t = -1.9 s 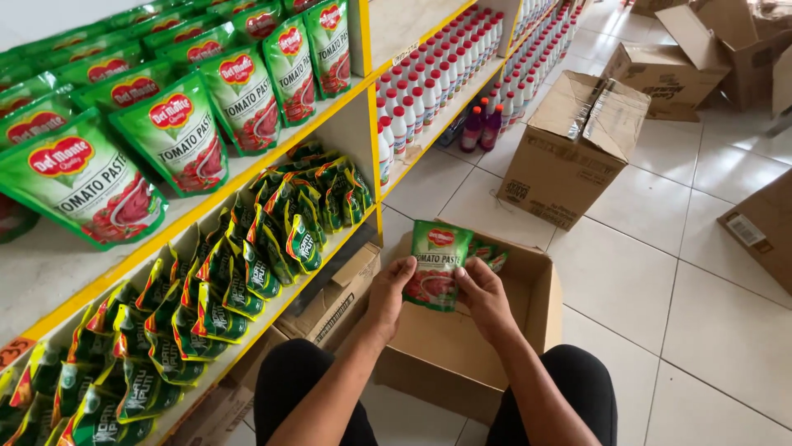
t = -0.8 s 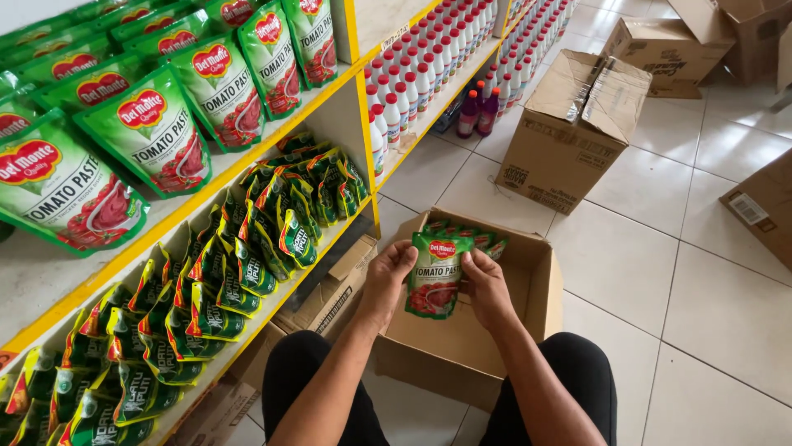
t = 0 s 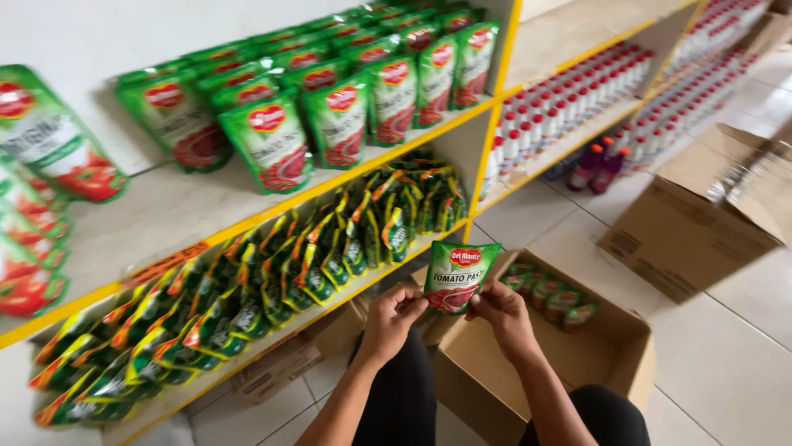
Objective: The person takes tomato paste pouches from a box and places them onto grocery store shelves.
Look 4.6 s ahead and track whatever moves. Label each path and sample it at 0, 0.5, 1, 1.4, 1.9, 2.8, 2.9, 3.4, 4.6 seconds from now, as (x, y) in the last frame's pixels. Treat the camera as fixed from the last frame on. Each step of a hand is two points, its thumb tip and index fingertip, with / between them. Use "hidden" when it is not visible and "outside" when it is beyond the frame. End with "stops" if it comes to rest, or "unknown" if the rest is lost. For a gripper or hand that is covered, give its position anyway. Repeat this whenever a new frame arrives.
green Del Monte tomato paste pouch: (457, 278) (253, 207) (153, 166) (189, 150) (176, 139) stops
green Del Monte tomato paste pouch: hidden hidden hidden hidden hidden (488, 290) (488, 290) (488, 290) (504, 274)
left hand: (426, 303)/(424, 301) (241, 250)/(235, 252) (168, 200)/(165, 204) (179, 182)/(174, 185) (181, 174)/(179, 179) (442, 270)/(436, 270) (483, 302)/(472, 304) (484, 279)/(486, 273) (501, 294)/(504, 280)
right hand: (475, 297)/(471, 296) (301, 218)/(303, 219) (200, 241)/(190, 208) (180, 246)/(190, 219) (174, 241)/(198, 190) (424, 280)/(425, 272) (465, 302)/(467, 298) (503, 335)/(504, 338) (534, 298)/(531, 300)

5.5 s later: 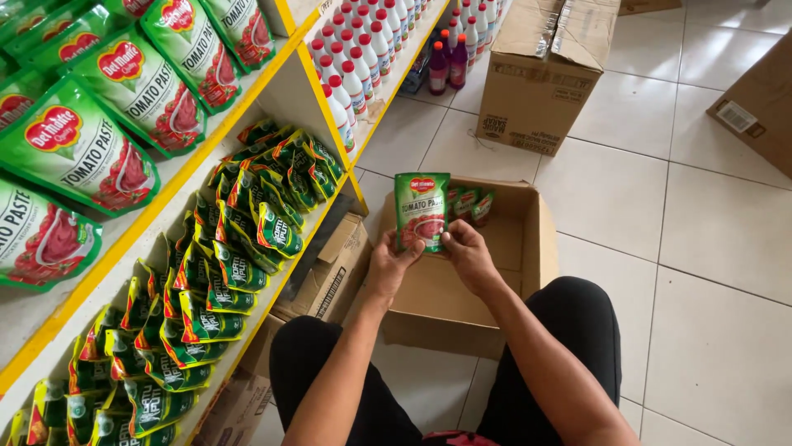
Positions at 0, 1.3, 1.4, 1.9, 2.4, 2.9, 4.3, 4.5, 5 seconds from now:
green Del Monte tomato paste pouch: (422, 212) (455, 222) (451, 225) (426, 227) (312, 289) outside outside outside outside
left hand: (418, 243)/(409, 230) (433, 254)/(416, 228) (432, 254)/(421, 231) (373, 266)/(372, 243) (284, 307)/(280, 314) outside outside outside (391, 242)/(386, 254)
right hand: (444, 232)/(445, 236) (488, 211)/(482, 214) (486, 211)/(479, 214) (458, 202)/(455, 209) (323, 249)/(315, 255) (68, 340)/(76, 341) (4, 403)/outside (49, 400)/(25, 358) (394, 215)/(397, 220)

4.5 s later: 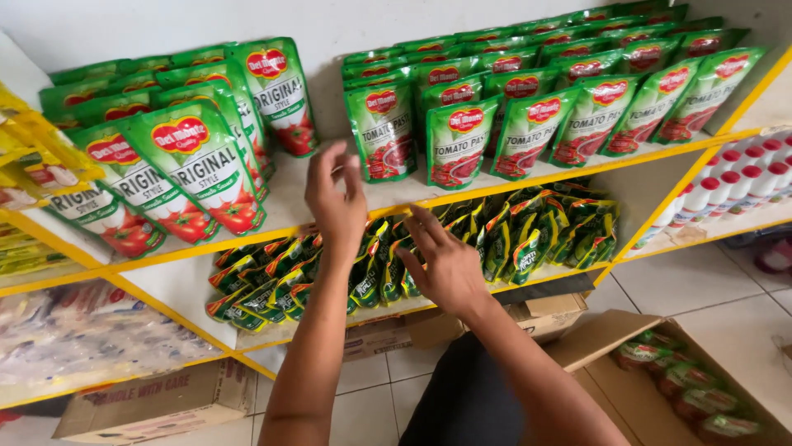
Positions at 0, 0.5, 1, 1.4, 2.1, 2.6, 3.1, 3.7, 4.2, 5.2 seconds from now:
green Del Monte tomato paste pouch: (730, 427) (730, 427) (748, 437) (681, 436) (661, 409) (677, 397) (694, 421) (649, 416) (655, 404) (433, 230)
left hand: (359, 161)/(346, 146) (640, 366)/(618, 369) outside outside/(610, 421) (674, 396)/(670, 401) (661, 406)/(645, 416) (665, 404)/(657, 401) (657, 384)/(661, 378) (636, 396)/(637, 396) (396, 237)/(391, 235)
right hand: (401, 250)/(414, 217) (669, 349)/(665, 354) (728, 434)/(758, 428) (684, 424)/(688, 422) outside/(679, 445) (705, 436)/(686, 439) outside/(735, 439) (706, 435)/(696, 429) (717, 438)/(713, 422) (461, 237)/(457, 243)

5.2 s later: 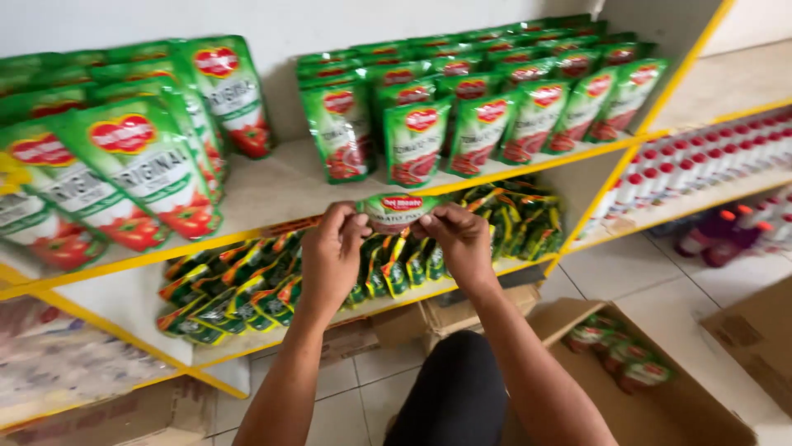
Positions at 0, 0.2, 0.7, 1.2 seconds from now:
green Del Monte tomato paste pouch: (397, 212) (355, 180) (352, 154) (352, 152)
left hand: (364, 215)/(360, 214) (321, 187)/(317, 188) (329, 174)/(325, 172) (336, 180)/(323, 172)
right hand: (424, 216)/(420, 222) (380, 189)/(376, 191) (368, 205)/(369, 192) (374, 205)/(373, 192)

